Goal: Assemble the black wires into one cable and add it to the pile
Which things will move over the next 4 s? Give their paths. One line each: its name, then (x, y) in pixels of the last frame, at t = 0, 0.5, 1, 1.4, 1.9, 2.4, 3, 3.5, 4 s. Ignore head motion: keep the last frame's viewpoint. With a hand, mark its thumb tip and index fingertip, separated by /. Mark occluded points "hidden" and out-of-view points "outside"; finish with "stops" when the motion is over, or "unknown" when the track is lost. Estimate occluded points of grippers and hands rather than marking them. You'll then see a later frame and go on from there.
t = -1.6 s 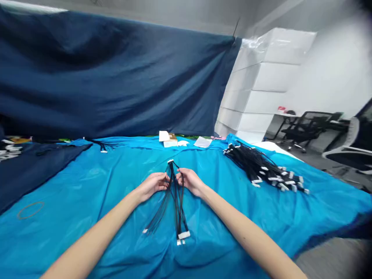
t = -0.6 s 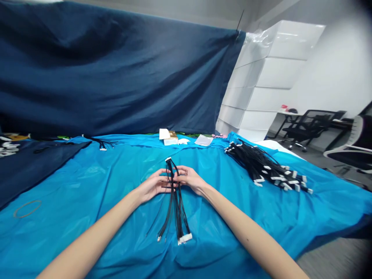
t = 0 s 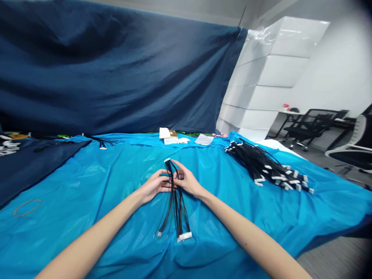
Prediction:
black wire harness with white connectors: (175, 197) (176, 197) (181, 197) (183, 199) (183, 198) (181, 194) (181, 191) (182, 197) (183, 198)
left hand: (173, 179)/(171, 175) (173, 179)/(173, 174) (174, 177)/(174, 177) (180, 182)/(180, 177) (180, 181)/(178, 184) (180, 187)/(179, 186) (169, 172)/(173, 172) (181, 180)/(191, 175) (185, 188)/(191, 188)
right hand: (172, 182)/(171, 163) (175, 176)/(169, 172) (177, 170)/(173, 168) (178, 168)/(174, 167) (178, 168)/(175, 165) (183, 164)/(180, 162) (182, 170)/(179, 175) (181, 182)/(177, 186) (182, 181)/(176, 184)

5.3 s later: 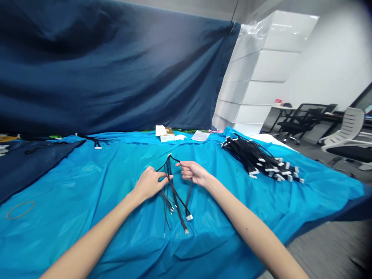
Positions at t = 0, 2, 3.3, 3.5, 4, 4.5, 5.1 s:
black wire harness with white connectors: (173, 189) (169, 188) (162, 180) (161, 181) (155, 183) (159, 184) (167, 197)
left hand: (172, 178)/(169, 180) (165, 168)/(168, 167) unknown
right hand: (180, 163)/(177, 165) (171, 183)/(173, 158) (184, 163)/(177, 168) (184, 163)/(177, 169) (187, 160)/(183, 165) (184, 152)/(181, 154) (177, 160)/(174, 164)

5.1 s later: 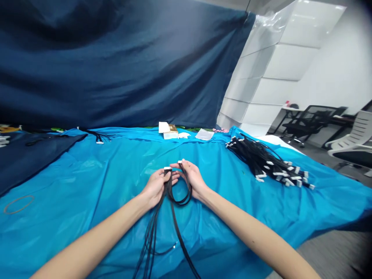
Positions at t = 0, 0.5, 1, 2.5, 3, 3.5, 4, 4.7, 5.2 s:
black wire harness with white connectors: (171, 198) (173, 201) (174, 205) (177, 200) (192, 188) (181, 197) (179, 216) (181, 204) (182, 203)
left hand: (173, 174)/(173, 169) (175, 168)/(174, 167) (179, 169)/(179, 167) (185, 173)/(185, 167) (199, 209)/(214, 230) (181, 240)/(174, 259) (191, 201)/(188, 200) (169, 163)/(174, 163) (165, 169)/(163, 177)
right hand: (182, 159)/(179, 164) (181, 162)/(178, 165) (180, 164)/(177, 166) (183, 157)/(175, 160) (193, 153)/(189, 156) (181, 161)/(179, 166) (180, 162)/(181, 170) (175, 165)/(171, 173) (175, 164)/(171, 175)

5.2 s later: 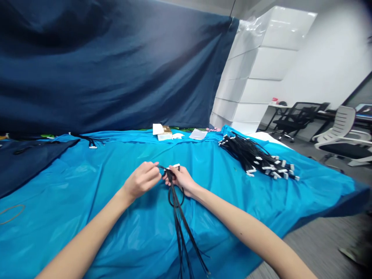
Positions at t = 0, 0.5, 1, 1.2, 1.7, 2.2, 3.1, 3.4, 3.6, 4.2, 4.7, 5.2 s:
black wire harness with white connectors: (176, 201) (176, 200) (174, 204) (175, 204) (168, 201) (161, 190) (163, 194) (151, 194) (150, 196) (154, 198) (153, 198) (155, 200)
left hand: (158, 169)/(156, 178) (168, 176)/(173, 163) (171, 165)/(175, 181) (171, 166)/(176, 175) (166, 165)/(168, 173) (155, 161)/(156, 165) (158, 164)/(160, 168) (153, 164)/(159, 165) (152, 163)/(158, 165) (152, 158)/(156, 168) (153, 158)/(158, 160) (155, 163)/(160, 170)
right hand: (169, 164)/(166, 175) (169, 163)/(167, 175) (163, 170)/(158, 178) (164, 168)/(160, 180) (163, 179)/(159, 183) (179, 162)/(178, 163) (170, 171)/(163, 165) (165, 183)/(163, 160) (163, 189)/(163, 162) (165, 185)/(160, 170) (166, 182)/(160, 171) (170, 176)/(165, 164)

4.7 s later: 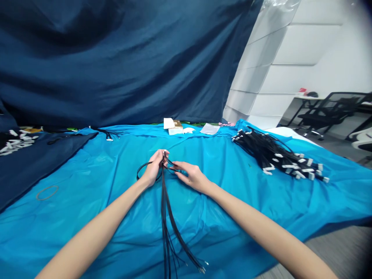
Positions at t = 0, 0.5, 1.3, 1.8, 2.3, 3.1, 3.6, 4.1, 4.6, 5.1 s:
black wire harness with white connectors: (164, 189) (166, 191) (171, 192) (168, 193) (168, 194) (171, 192) (173, 191) (182, 192) (177, 193) (174, 195)
left hand: (164, 152)/(169, 154) (166, 156)/(170, 163) (171, 161)/(177, 166) (168, 161)/(170, 168) (168, 161)/(170, 169) (169, 159)/(172, 166) (171, 158)/(174, 167) (171, 161)/(175, 169) stops
right hand: (177, 176)/(171, 164) (180, 170)/(175, 158) (179, 170)/(176, 160) (178, 174)/(173, 157) (171, 177)/(169, 174) (172, 174)/(170, 175) (174, 172)/(174, 177) (173, 172)/(174, 175) (174, 176)/(171, 174) (174, 179)/(171, 178)

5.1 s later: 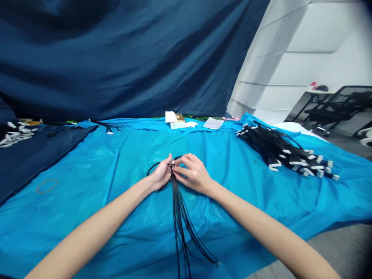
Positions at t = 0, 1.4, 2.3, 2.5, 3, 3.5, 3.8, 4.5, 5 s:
black wire harness with white connectors: (176, 189) (176, 191) (176, 193) (177, 192) (174, 191) (174, 194) (175, 193) (168, 186) (168, 188)
left hand: (173, 155)/(179, 165) (174, 154)/(178, 167) (170, 153)/(177, 163) (169, 151)/(176, 162) (173, 151)/(177, 164) (168, 149)/(173, 162) (169, 150)/(174, 162) (167, 150)/(175, 162) (171, 151)/(175, 164)
right hand: (175, 173)/(172, 172) (183, 168)/(177, 164) (177, 179)/(168, 172) (176, 175)/(169, 174) (175, 174)/(170, 174) (173, 179)/(165, 178) (171, 180)/(164, 178) (173, 179)/(169, 174) (174, 175)/(169, 174)

